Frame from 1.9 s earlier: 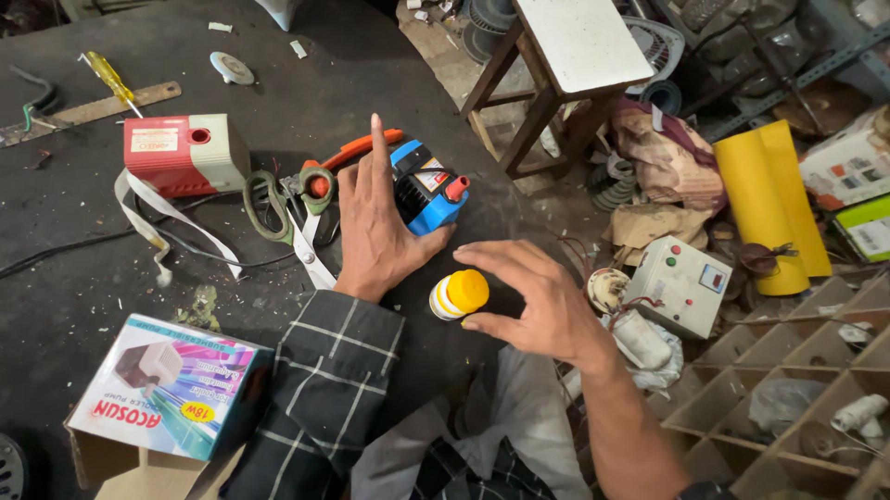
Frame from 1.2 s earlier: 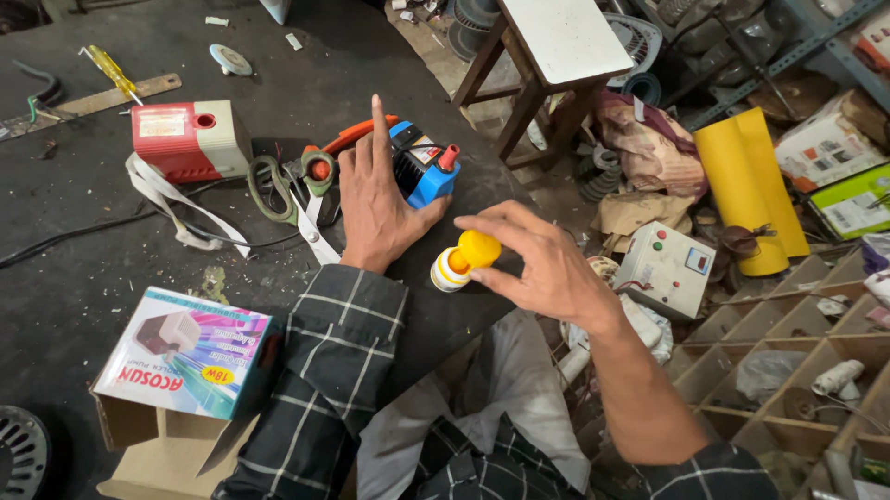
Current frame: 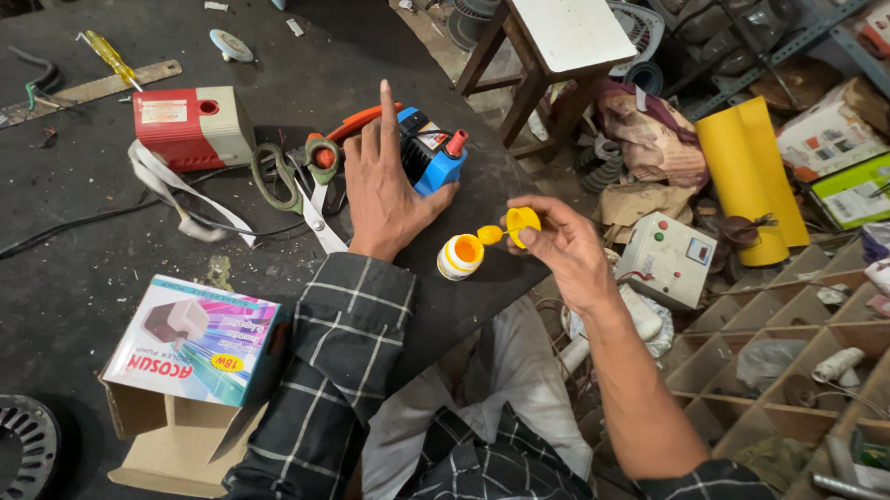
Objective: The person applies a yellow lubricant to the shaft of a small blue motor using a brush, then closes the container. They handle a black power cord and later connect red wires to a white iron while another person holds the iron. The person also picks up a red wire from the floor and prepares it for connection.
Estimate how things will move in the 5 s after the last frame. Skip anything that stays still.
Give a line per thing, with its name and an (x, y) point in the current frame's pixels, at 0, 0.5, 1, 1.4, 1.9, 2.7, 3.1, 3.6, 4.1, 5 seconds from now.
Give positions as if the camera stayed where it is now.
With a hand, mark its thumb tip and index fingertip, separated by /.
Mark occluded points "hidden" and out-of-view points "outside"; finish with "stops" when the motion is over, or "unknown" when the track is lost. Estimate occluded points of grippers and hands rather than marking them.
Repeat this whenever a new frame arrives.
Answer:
yellow cap with applicator brush: (521, 225) (522, 226) (512, 234) (522, 239) (529, 231) (514, 148) (509, 135) (510, 137) (508, 146) (507, 143)
left hand: (449, 187)/(377, 84) (451, 189)/(379, 86) (451, 181)/(376, 83) (450, 182)/(378, 85) (450, 179)/(378, 83) (457, 181)/(377, 87) (459, 182)/(378, 88) (460, 181)/(379, 88) (461, 180)/(378, 88) (455, 166)/(356, 80)
right hand: (524, 231)/(515, 207) (520, 242)/(518, 208) (516, 254)/(509, 213) (523, 255)/(517, 218) (534, 236)/(526, 213) (528, 150)/(522, 133) (517, 137)/(515, 119) (510, 144)/(517, 117) (499, 165)/(518, 127) (497, 169)/(518, 128)

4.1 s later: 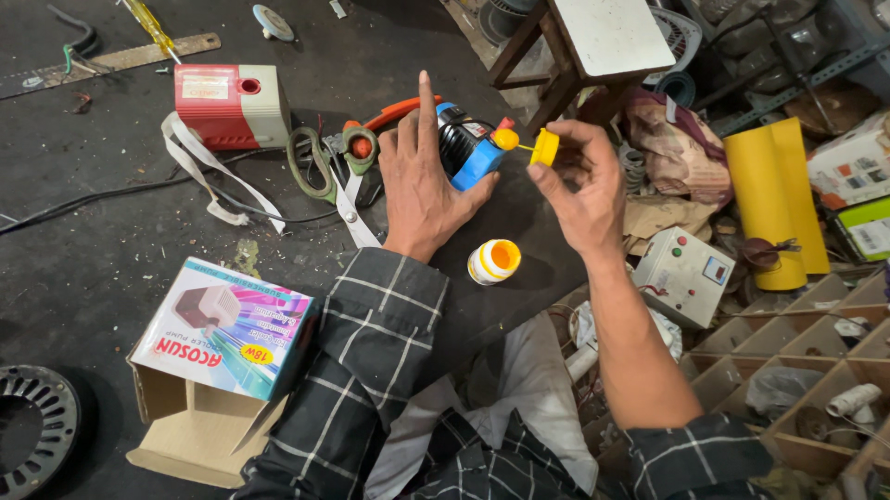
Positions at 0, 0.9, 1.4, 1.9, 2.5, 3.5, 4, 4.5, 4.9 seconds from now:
yellow cap with applicator brush: (544, 150) (544, 147) (546, 140) (548, 136) (555, 129) (565, 120) stops
left hand: (489, 180)/(416, 79) (485, 165)/(395, 68) (484, 167)/(392, 70) (486, 167)/(389, 71) (484, 169)/(389, 71) (485, 164)/(393, 71) (480, 165)/(396, 76) (480, 165)/(394, 67) (477, 165)/(397, 69)
right hand: (530, 168)/(554, 130) (528, 171)/(555, 132) (531, 166)/(555, 126) (535, 163)/(557, 124) (545, 158)/(563, 117) (560, 144)/(571, 124) stops

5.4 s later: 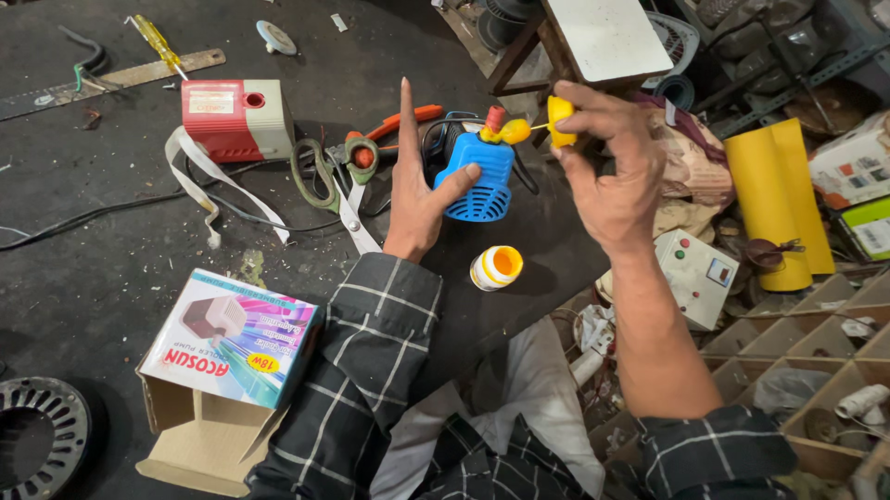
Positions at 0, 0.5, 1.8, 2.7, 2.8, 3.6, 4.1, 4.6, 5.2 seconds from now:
small blue and black pump motor: (474, 171) (468, 160) (485, 188) (495, 192) stops
yellow cap with applicator brush: (560, 121) (579, 142) (574, 180) (569, 191) (568, 191) (569, 194) (568, 192) (573, 189) (564, 182)
left hand: (476, 173)/(400, 79) (490, 188)/(396, 85) (504, 214)/(453, 89) (487, 166)/(458, 93) (487, 165)/(458, 92) (483, 165)/(451, 93) (481, 164)/(449, 91) (477, 161)/(447, 93) (472, 159)/(448, 94)
right hand: (560, 147)/(567, 126) (568, 169)/(602, 123) (567, 203)/(594, 162) (554, 207)/(584, 170) (552, 205)/(582, 169) (555, 215)/(583, 174) (559, 214)/(578, 176) (562, 209)/(584, 172) (553, 204)/(571, 160)

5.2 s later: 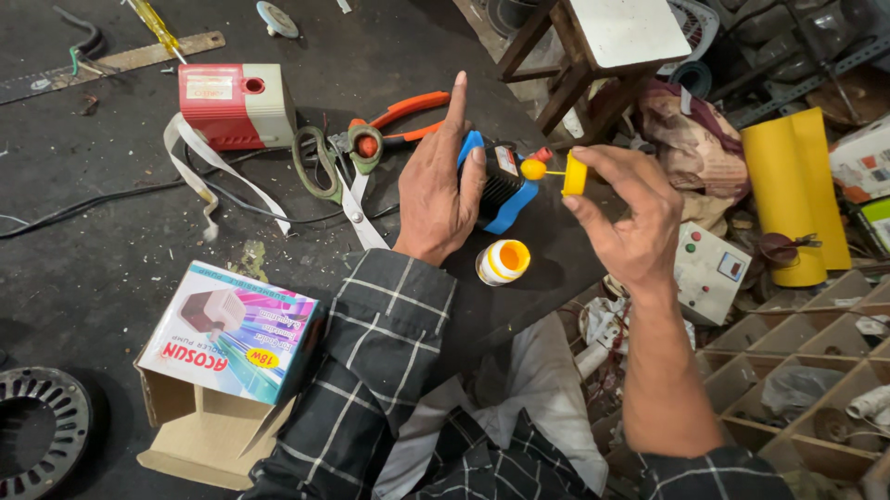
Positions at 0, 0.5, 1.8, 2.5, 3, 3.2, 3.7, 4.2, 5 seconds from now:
yellow cap with applicator brush: (574, 174) (569, 174) (565, 173) (564, 179) (561, 186) (560, 189) (560, 192) (570, 196) (577, 200)
right hand: (562, 196)/(582, 151) (555, 190)/(586, 151) (545, 194)/(578, 168) (550, 201)/(561, 195) (559, 208)/(552, 213) (558, 212)/(546, 213) (563, 209)/(548, 207) (570, 209)/(555, 213) (576, 213)/(561, 216)

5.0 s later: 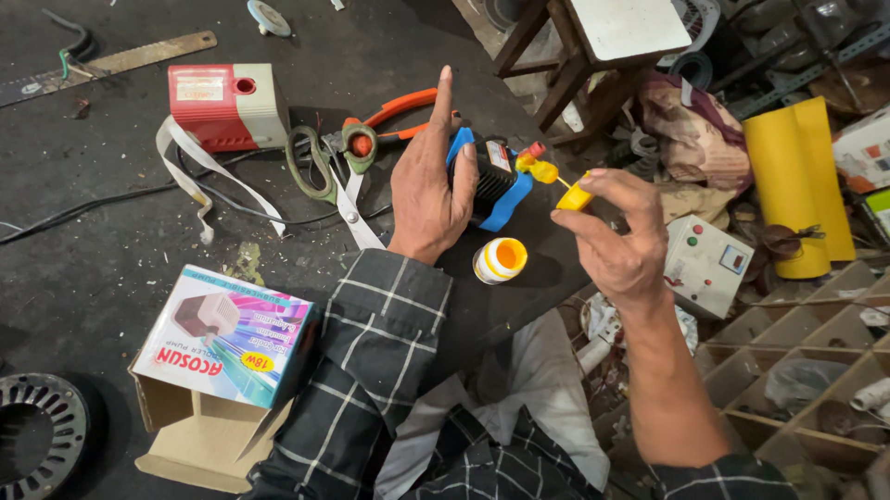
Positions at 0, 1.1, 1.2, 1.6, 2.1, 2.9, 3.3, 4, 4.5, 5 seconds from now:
small blue and black pump motor: (491, 179) (485, 181) (483, 184) (475, 181) (478, 185) (480, 185) (479, 186) (472, 192) (466, 195) (465, 196)
yellow cap with applicator brush: (576, 196) (593, 155) (593, 151) (577, 139) (539, 147) (527, 146) (535, 146) (561, 145) (542, 154) (538, 158)
left hand: (470, 144)/(439, 74) (460, 146)/(443, 78) (456, 144)/(437, 81) (442, 148)/(429, 78) (446, 155)/(437, 81) (445, 154)/(436, 81) (445, 155)/(436, 80) (439, 145)/(445, 100) (435, 147)/(444, 109) (434, 148)/(442, 111)
right hand: (576, 209)/(560, 212) (591, 175)/(607, 130) (599, 167)/(607, 125) (592, 127)/(569, 121) (528, 128)/(548, 133) (512, 126)/(544, 129) (527, 125)/(552, 130) (561, 137)/(561, 129) (540, 147)/(543, 139) (530, 161)/(537, 143)

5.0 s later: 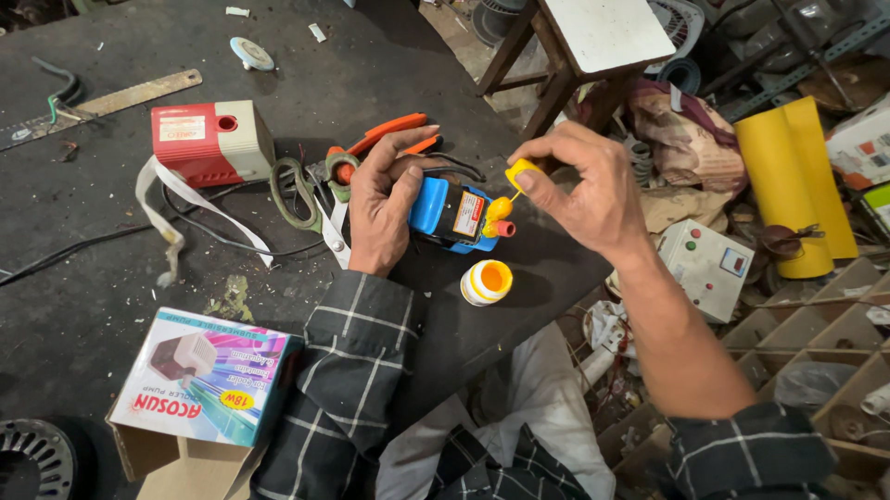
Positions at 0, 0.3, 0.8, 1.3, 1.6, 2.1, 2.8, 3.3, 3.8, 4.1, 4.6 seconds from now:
small blue and black pump motor: (455, 214) (454, 213) (444, 209) (432, 217) (422, 224) (408, 233) (410, 233) (413, 234) stops
yellow cap with applicator brush: (524, 175) (530, 178) (524, 192) (509, 195) (502, 211) (486, 222) (492, 225) (504, 226) (503, 201) (491, 219) (501, 212)
left hand: (421, 168)/(428, 132) (432, 177)/(427, 131) (441, 200)/(431, 132) (418, 204)/(424, 140) (406, 210)/(414, 147) (382, 212)/(389, 147) (384, 208)/(394, 146) (389, 211)/(396, 143) (391, 213)/(403, 145) stops
right hand: (515, 179)/(523, 159) (525, 190)/(526, 157) (526, 218)/(526, 176) (512, 220)/(512, 191) (502, 239)/(508, 219) (490, 252)/(491, 248) (488, 258)/(494, 249) (502, 256)/(508, 245) (500, 233)/(507, 213) (490, 248)/(495, 222) (494, 240)/(502, 210)

